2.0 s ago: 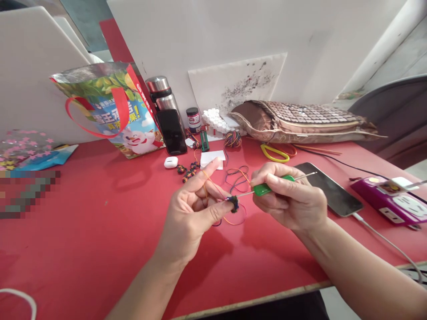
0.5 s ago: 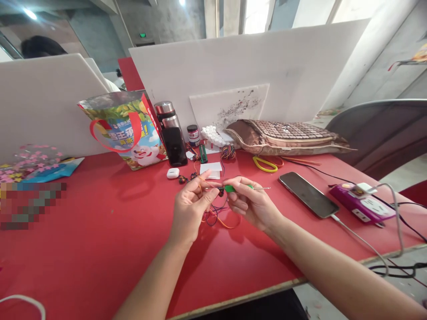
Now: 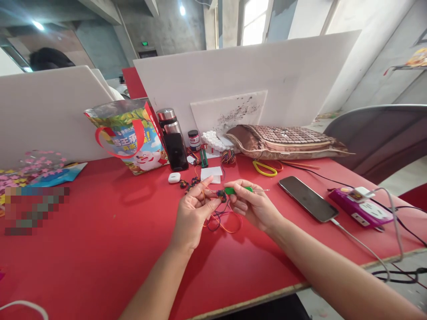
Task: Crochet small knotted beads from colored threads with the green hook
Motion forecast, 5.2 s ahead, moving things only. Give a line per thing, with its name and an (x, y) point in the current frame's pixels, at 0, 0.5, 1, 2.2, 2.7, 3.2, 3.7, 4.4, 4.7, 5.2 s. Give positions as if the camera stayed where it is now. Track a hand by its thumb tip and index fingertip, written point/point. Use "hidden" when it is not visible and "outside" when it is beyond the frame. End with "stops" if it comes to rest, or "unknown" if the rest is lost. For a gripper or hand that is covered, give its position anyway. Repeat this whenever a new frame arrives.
green-handled crochet hook: (238, 189) (236, 190) (232, 193) (230, 194) (226, 200) (229, 199) (230, 197) (231, 195) (231, 198) (232, 200)
dark crocheted bead with trailing orange and purple threads: (221, 195) (219, 193) (217, 197) (216, 198) (215, 200) (211, 197) (213, 196) (214, 195) (216, 196) (209, 196)
left hand: (224, 197)/(215, 178) (225, 196)/(215, 177) (230, 201)/(214, 177) (222, 192)/(208, 174) (222, 193)/(208, 175) (215, 194)/(207, 176) (216, 195)/(206, 175) (218, 191)/(207, 172) (220, 191)/(205, 172) (214, 193)/(204, 172)
right hand: (234, 185)/(228, 188) (231, 186)/(226, 187) (227, 189)/(221, 191) (229, 188)/(219, 188) (223, 198)/(214, 189) (227, 196)/(215, 189) (227, 196)/(217, 190) (229, 195)/(217, 189) (224, 197)/(215, 190) (228, 203)/(214, 194)

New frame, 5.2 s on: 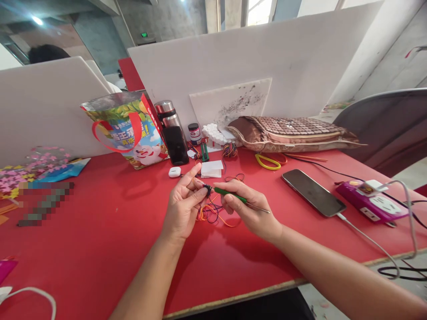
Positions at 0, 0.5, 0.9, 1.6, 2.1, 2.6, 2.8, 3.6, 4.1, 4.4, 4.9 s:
green-handled crochet hook: (230, 195) (232, 192) (232, 192) (232, 193) (233, 194) (233, 196) (233, 197) (236, 196) (237, 185) (236, 186) (235, 190)
dark crocheted bead with trailing orange and purple threads: (207, 190) (205, 188) (203, 188) (201, 187) (197, 188) (194, 189) (193, 191) (196, 195) (210, 187) (211, 190) (212, 192)
left hand: (211, 188)/(203, 166) (208, 188)/(200, 167) (207, 186)/(198, 165) (205, 187)/(197, 165) (202, 187)/(197, 165) (195, 189)/(198, 170) (194, 191)/(201, 173) (195, 194)/(204, 177) (214, 186)/(208, 169) (214, 185)/(207, 172) (216, 185)/(203, 166)
right hand: (226, 197)/(212, 188) (228, 194)/(215, 186) (228, 194)/(216, 186) (228, 195)/(217, 186) (226, 197)/(216, 187) (227, 197)/(215, 190) (228, 199)/(216, 193) (233, 197)/(221, 193) (235, 179)/(224, 180) (233, 182)/(223, 183) (231, 188)/(220, 185)

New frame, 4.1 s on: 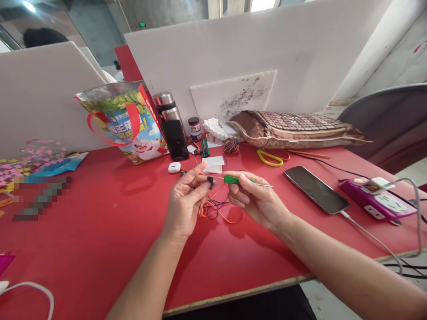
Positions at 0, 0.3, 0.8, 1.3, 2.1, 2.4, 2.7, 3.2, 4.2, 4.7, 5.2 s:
green-handled crochet hook: (240, 180) (238, 181) (237, 186) (233, 192) (246, 192) (250, 193) (249, 192) (242, 181) (239, 184) (239, 182) (235, 188)
dark crocheted bead with trailing orange and purple threads: (210, 182) (211, 186) (213, 187) (213, 190) (200, 198) (201, 206) (202, 210) (215, 187) (214, 196) (212, 190) (217, 188)
left hand: (214, 181)/(209, 163) (215, 181)/(208, 167) (217, 180)/(204, 161) (221, 186)/(211, 164) (203, 201)/(215, 172) (203, 210)/(224, 185) (205, 210)/(226, 187) (220, 187)/(214, 173) (220, 192)/(220, 176) (218, 182)/(216, 169) (222, 181)/(211, 165)
right hand: (237, 174)/(225, 176) (235, 177)/(225, 178) (233, 184)/(221, 181) (230, 195)/(216, 183) (241, 191)/(228, 188) (247, 192)/(233, 191) (248, 188)/(234, 191) (239, 175)/(228, 176) (234, 177)/(225, 183) (234, 176)/(226, 180) (231, 185)/(220, 181)

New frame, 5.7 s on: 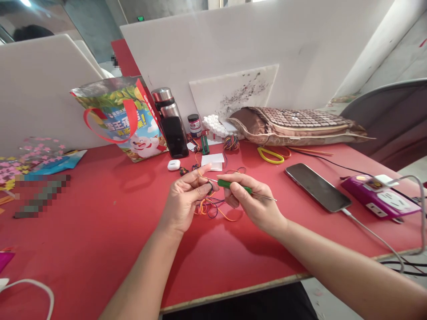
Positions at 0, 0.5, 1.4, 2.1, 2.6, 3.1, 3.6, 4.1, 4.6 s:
green-handled crochet hook: (234, 187) (237, 186) (244, 186) (243, 180) (239, 182) (236, 189) (239, 187) (237, 190) (242, 187)
dark crocheted bead with trailing orange and purple threads: (209, 188) (206, 186) (197, 192) (220, 182) (219, 191) (219, 192) (213, 191) (213, 192) (203, 192)
left hand: (219, 185)/(212, 165) (213, 185)/(210, 167) (198, 192)/(209, 176) (223, 183)/(222, 172) (226, 183)/(218, 168) (224, 184)/(215, 165) (218, 185)/(208, 162) (219, 187)/(212, 163) (207, 188)/(207, 164)
right hand: (232, 185)/(219, 182) (234, 185)/(222, 179) (239, 184)/(227, 187) (240, 174)/(230, 177) (236, 177)/(225, 181) (232, 187)/(220, 181) (235, 184)/(221, 183) (231, 193)/(218, 185) (237, 185)/(224, 183)

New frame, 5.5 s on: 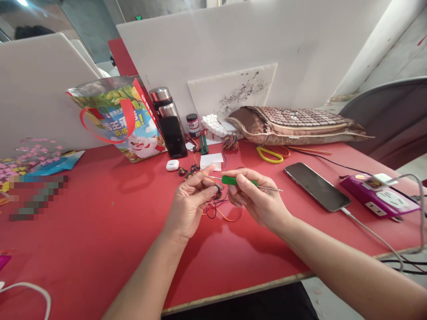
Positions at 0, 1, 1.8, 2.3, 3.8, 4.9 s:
green-handled crochet hook: (240, 181) (234, 190) (236, 190) (240, 190) (245, 181) (226, 181)
dark crocheted bead with trailing orange and purple threads: (218, 193) (216, 192) (208, 193) (196, 195) (219, 194) (207, 181)
left hand: (222, 187)/(215, 167) (221, 181)/(213, 165) (216, 186)/(213, 166) (200, 191)/(210, 172) (234, 193)/(226, 174) (217, 184)/(216, 166)
right hand: (237, 176)/(225, 179) (230, 187)/(218, 182) (231, 190)/(218, 183) (234, 187)/(221, 186) (235, 175)/(230, 180) (214, 180)/(205, 177)

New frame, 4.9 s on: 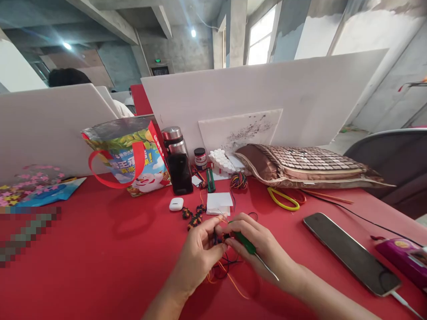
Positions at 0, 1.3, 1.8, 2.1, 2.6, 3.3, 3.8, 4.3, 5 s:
green-handled crochet hook: (245, 243) (254, 236) (256, 243) (254, 244) (253, 245) (245, 241) (240, 242) (242, 244) (249, 238)
dark crocheted bead with trailing orange and purple threads: (221, 238) (230, 233) (228, 234) (227, 235) (225, 231) stops
left hand: (233, 245)/(230, 215) (243, 254)/(236, 217) (235, 236)/(229, 219) (237, 234)/(227, 215) (233, 231)/(228, 217) (228, 227)/(221, 213) (228, 225)/(220, 213) (229, 225)/(220, 216) (230, 228)/(221, 214)
right hand: (229, 238)/(220, 234) (234, 230)/(235, 234) (234, 233)/(235, 238) (232, 234)/(234, 239) (230, 234)/(233, 239) (230, 249)/(226, 232) (226, 251)/(224, 229) (230, 246)/(226, 230) (237, 232)/(230, 228)

